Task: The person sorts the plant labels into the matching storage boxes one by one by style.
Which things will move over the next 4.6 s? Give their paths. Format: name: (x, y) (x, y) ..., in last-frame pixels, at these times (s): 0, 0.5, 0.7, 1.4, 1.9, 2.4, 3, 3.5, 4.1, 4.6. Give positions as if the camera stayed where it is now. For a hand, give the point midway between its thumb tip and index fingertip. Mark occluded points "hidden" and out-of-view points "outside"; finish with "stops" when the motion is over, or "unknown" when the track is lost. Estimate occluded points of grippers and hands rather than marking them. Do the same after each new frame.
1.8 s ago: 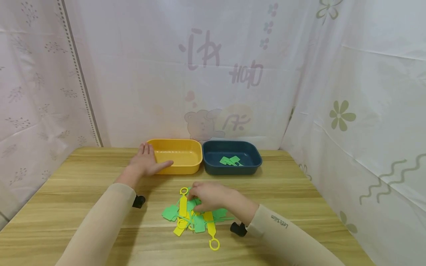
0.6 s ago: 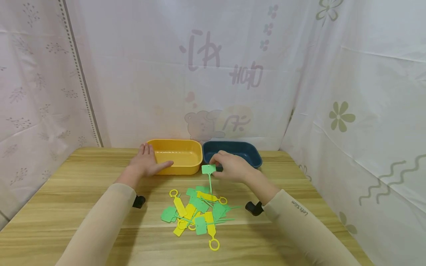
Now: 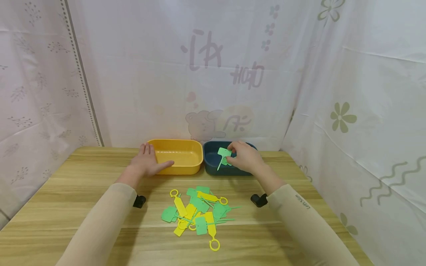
green T-shaped plant label: (224, 153) (239, 151) (242, 151) (243, 164) stops
green T-shaped plant label: (170, 214) (170, 214) (170, 214) (170, 214) (170, 214) (170, 214) (170, 214) (170, 214) (169, 215) (176, 208)
right hand: (235, 155) (249, 153) (252, 154) (253, 155) (245, 155) (234, 157) (204, 178) (180, 208) (181, 218) (189, 208)

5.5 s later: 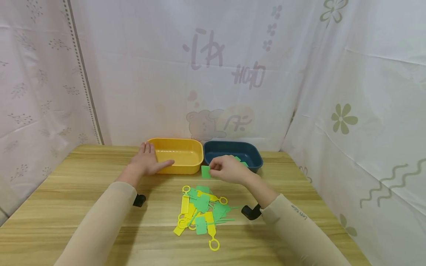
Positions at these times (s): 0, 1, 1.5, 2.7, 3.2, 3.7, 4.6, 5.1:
green T-shaped plant label: (206, 172) (232, 152) (234, 159) stops
right hand: (217, 173) (241, 153) (249, 153) (214, 181) (211, 196) (211, 200) (213, 197) (216, 193)

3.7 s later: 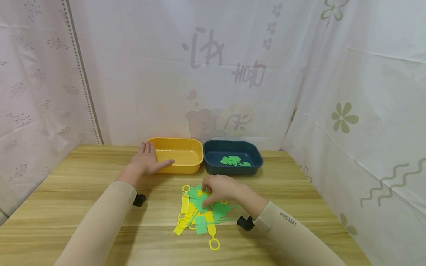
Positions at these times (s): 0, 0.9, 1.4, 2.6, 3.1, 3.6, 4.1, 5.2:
green T-shaped plant label: (204, 198) (205, 196) (204, 196) (230, 154) (244, 157) (243, 162) hidden hidden
right hand: (211, 199) (213, 197) (216, 193) (242, 154) (255, 156) (256, 158) (247, 161) (211, 202)

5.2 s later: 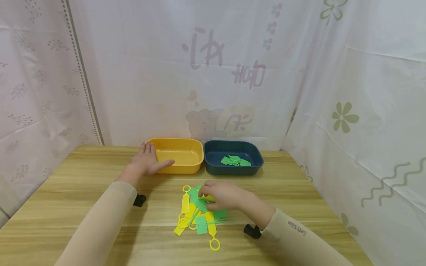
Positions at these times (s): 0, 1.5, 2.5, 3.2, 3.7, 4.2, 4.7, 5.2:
green T-shaped plant label: (202, 205) (201, 202) (204, 201) (209, 179) (222, 156) (236, 160) hidden hidden
right hand: (211, 202) (207, 205) (210, 203) (220, 177) (232, 155) (248, 148) (244, 153) (232, 165)

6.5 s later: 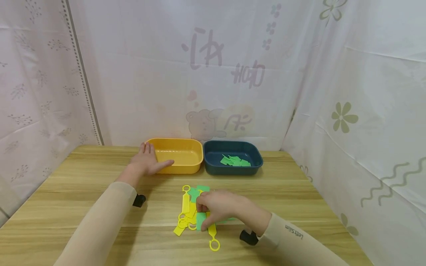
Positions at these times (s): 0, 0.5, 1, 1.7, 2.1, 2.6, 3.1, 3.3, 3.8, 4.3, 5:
green T-shaped plant label: (201, 221) (201, 215) (203, 211) (210, 180) (220, 161) (232, 153) (233, 160) hidden hidden hidden hidden
right hand: (209, 222) (208, 212) (212, 205) (221, 178) (230, 160) (242, 152) (243, 155) (243, 156) (241, 158) (227, 181) (227, 209)

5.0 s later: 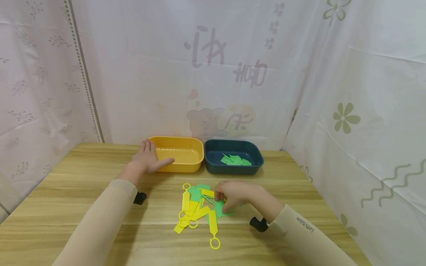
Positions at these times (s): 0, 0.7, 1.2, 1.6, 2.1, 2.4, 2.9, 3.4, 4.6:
green T-shaped plant label: (220, 207) (219, 209) (217, 207) (216, 203) (217, 173) (221, 158) (227, 150) (234, 159) (234, 159)
right hand: (228, 208) (226, 209) (226, 206) (228, 198) (229, 173) (232, 158) (238, 150) (239, 154) (210, 177)

